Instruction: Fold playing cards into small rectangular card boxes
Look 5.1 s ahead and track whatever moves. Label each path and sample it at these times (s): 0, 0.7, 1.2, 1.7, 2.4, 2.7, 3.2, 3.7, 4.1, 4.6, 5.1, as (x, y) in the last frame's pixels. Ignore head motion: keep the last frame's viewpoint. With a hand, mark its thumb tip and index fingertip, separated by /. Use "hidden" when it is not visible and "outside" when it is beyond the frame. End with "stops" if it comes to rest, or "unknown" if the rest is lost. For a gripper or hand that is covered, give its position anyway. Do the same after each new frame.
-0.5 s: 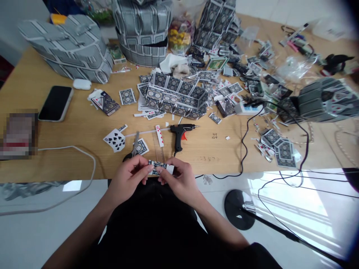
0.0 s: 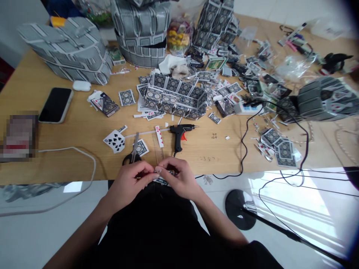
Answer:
folded playing card box with black patterned back: (159, 178) (153, 171) (148, 175) (148, 179) (157, 180) (153, 185) (150, 182) (149, 184) (150, 182) (148, 178) (150, 170)
folded red diamond playing card: (166, 168) (163, 166) (158, 173) (157, 177) hidden hidden hidden hidden hidden hidden hidden
left hand: (157, 173)/(152, 179) (154, 172)/(148, 177) (150, 170)/(145, 182) (156, 177)/(146, 190) (155, 173)/(154, 183) (154, 172)/(151, 182) (149, 168)/(146, 179) (147, 169)/(144, 182) (148, 168)/(145, 180) (143, 164)/(146, 171) (144, 166)/(142, 177)
right hand: (154, 170)/(157, 173) (156, 170)/(160, 166) (162, 169)/(159, 175) (158, 180)/(157, 174) (153, 182)/(161, 179) (150, 186)/(160, 180) (149, 177)/(154, 185) (150, 178)/(157, 190) (150, 175)/(160, 188) (142, 197)/(147, 204) (157, 168)/(160, 184)

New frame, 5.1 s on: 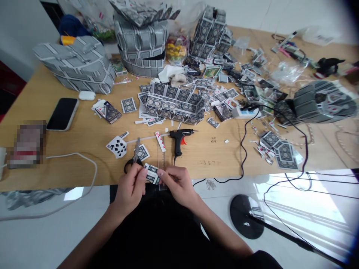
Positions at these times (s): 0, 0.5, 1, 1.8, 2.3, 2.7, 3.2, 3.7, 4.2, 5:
folded playing card box with black patterned back: (151, 174) (151, 175) (157, 173) (160, 169) (161, 169) (161, 170) (158, 170) (161, 171) (159, 170) (157, 168)
folded red diamond playing card: hidden hidden hidden hidden hidden (154, 178) (152, 177) (153, 175) (148, 172) (137, 173)
left hand: (145, 170)/(144, 181) (144, 170)/(143, 184) (157, 180)/(154, 164) (152, 177)/(153, 163) (151, 178)/(151, 173) (147, 182)/(156, 181) (146, 177)/(157, 166) (154, 175)/(153, 171) (146, 173)/(145, 169) (140, 179)/(137, 168)
right hand: (158, 171)/(161, 188) (158, 169)/(163, 181) (161, 165)/(161, 173) (157, 180)/(159, 162) (157, 181)/(160, 162) (155, 185)/(159, 164) (155, 182)/(157, 163) (154, 187)/(159, 164) (150, 186)/(158, 164) (155, 177)/(157, 165)

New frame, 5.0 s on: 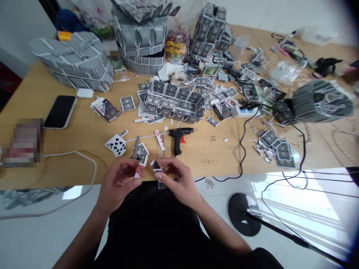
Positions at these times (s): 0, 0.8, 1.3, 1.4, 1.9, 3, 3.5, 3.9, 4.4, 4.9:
folded playing card box with black patterned back: (156, 167) (167, 161) (167, 163) (167, 163) (166, 165) (163, 167) (165, 172) (165, 166) (159, 170) (151, 170)
folded red diamond playing card: (136, 171) (147, 175) (151, 174) (149, 174) (151, 177) (149, 175) (151, 174) (152, 173) (156, 180) hidden
left hand: (140, 177)/(136, 166) (155, 183)/(145, 168) (155, 179)/(146, 166) (154, 180)/(145, 167) (156, 183)/(148, 168) (155, 180)/(147, 164) (153, 182)/(147, 165) (159, 183)/(147, 166) (156, 181)/(147, 163) (149, 175)/(147, 164)
right hand: (154, 175)/(156, 163) (170, 159)/(166, 148) (166, 162)/(165, 151) (168, 161)/(166, 152) (170, 159)/(166, 153) (155, 175)/(161, 153) (155, 181)/(157, 171) (157, 171)/(161, 157) (153, 174)/(154, 172) (153, 180)/(148, 175)

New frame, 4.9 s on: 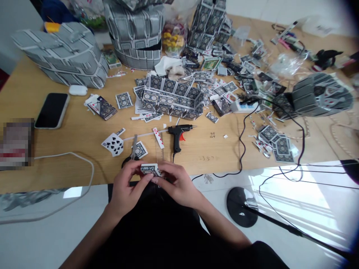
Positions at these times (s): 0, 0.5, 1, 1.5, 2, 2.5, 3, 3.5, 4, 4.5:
folded playing card box with black patterned back: (150, 170) (162, 175) (167, 180) (167, 181) (168, 182) (169, 183) (169, 182) (168, 183) (164, 177) (166, 180)
left hand: (148, 174)/(146, 164) (153, 176)/(159, 172) (158, 179)/(165, 176) (158, 181)/(165, 179) (160, 183)/(167, 181) (162, 183)/(169, 180) (159, 182)/(169, 181) (159, 182)/(169, 179) (157, 183)/(167, 180) (158, 185)/(169, 184)
right hand: (152, 180)/(148, 175) (160, 178)/(156, 174) (157, 181)/(158, 182) (158, 183)/(160, 183) (162, 184)/(160, 184) (164, 184)/(162, 185) (161, 184)/(162, 185) (161, 184)/(164, 185) (160, 181)/(154, 179) (161, 182)/(159, 182)

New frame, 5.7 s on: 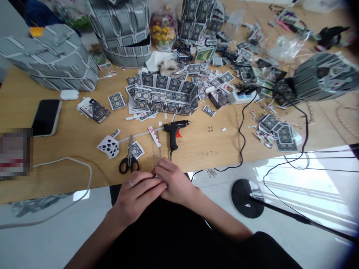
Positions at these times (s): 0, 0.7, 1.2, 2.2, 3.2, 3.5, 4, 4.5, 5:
folded playing card box with black patterned back: (158, 177) (161, 187) (158, 179) (159, 180) (155, 178) (153, 176) (157, 176) (154, 172) (174, 154)
left hand: (158, 189)/(168, 185) (158, 185)/(156, 186) (150, 178)/(147, 179) (149, 177)/(151, 178) (149, 174)/(148, 186) (145, 174)/(144, 187) (154, 179)/(151, 189) (148, 175)/(144, 191) (112, 131)/(109, 136)
right hand: (158, 181)/(156, 184) (148, 194)/(155, 195) (148, 184)/(148, 188) (147, 186)/(149, 188) (154, 169)/(163, 186) (147, 184)/(156, 186) (156, 167)/(164, 182) (149, 177)/(157, 180) (179, 155)/(172, 149)

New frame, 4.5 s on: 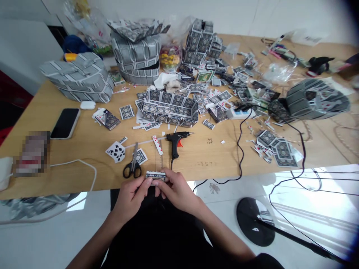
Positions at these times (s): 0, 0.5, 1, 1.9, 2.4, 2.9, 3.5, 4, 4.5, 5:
folded playing card box with black patterned back: (155, 176) (175, 161) (205, 149) (201, 148) (201, 148) (201, 148) (204, 150) stops
flat playing card with black patterned back: (141, 96) (141, 96) (141, 96) (141, 96) (140, 94) (138, 84) (167, 94) (155, 145) (155, 147) (159, 146)
left hand: (150, 179)/(145, 195) (122, 137)/(119, 141) (131, 116)/(131, 114) (140, 107)/(139, 103) (136, 103)/(135, 103) (130, 77)/(129, 79) (153, 99)/(147, 98) (149, 156)/(152, 140) (149, 158)/(154, 145) (152, 156)/(157, 147)
right hand: (151, 181)/(158, 185) (179, 161)/(173, 157) (195, 160)/(202, 145) (197, 161)/(200, 146) (197, 161)/(199, 146) (197, 161)/(196, 149) (198, 146)/(201, 138) (164, 151)/(160, 139) (160, 159)/(156, 144) (165, 158)/(159, 147)

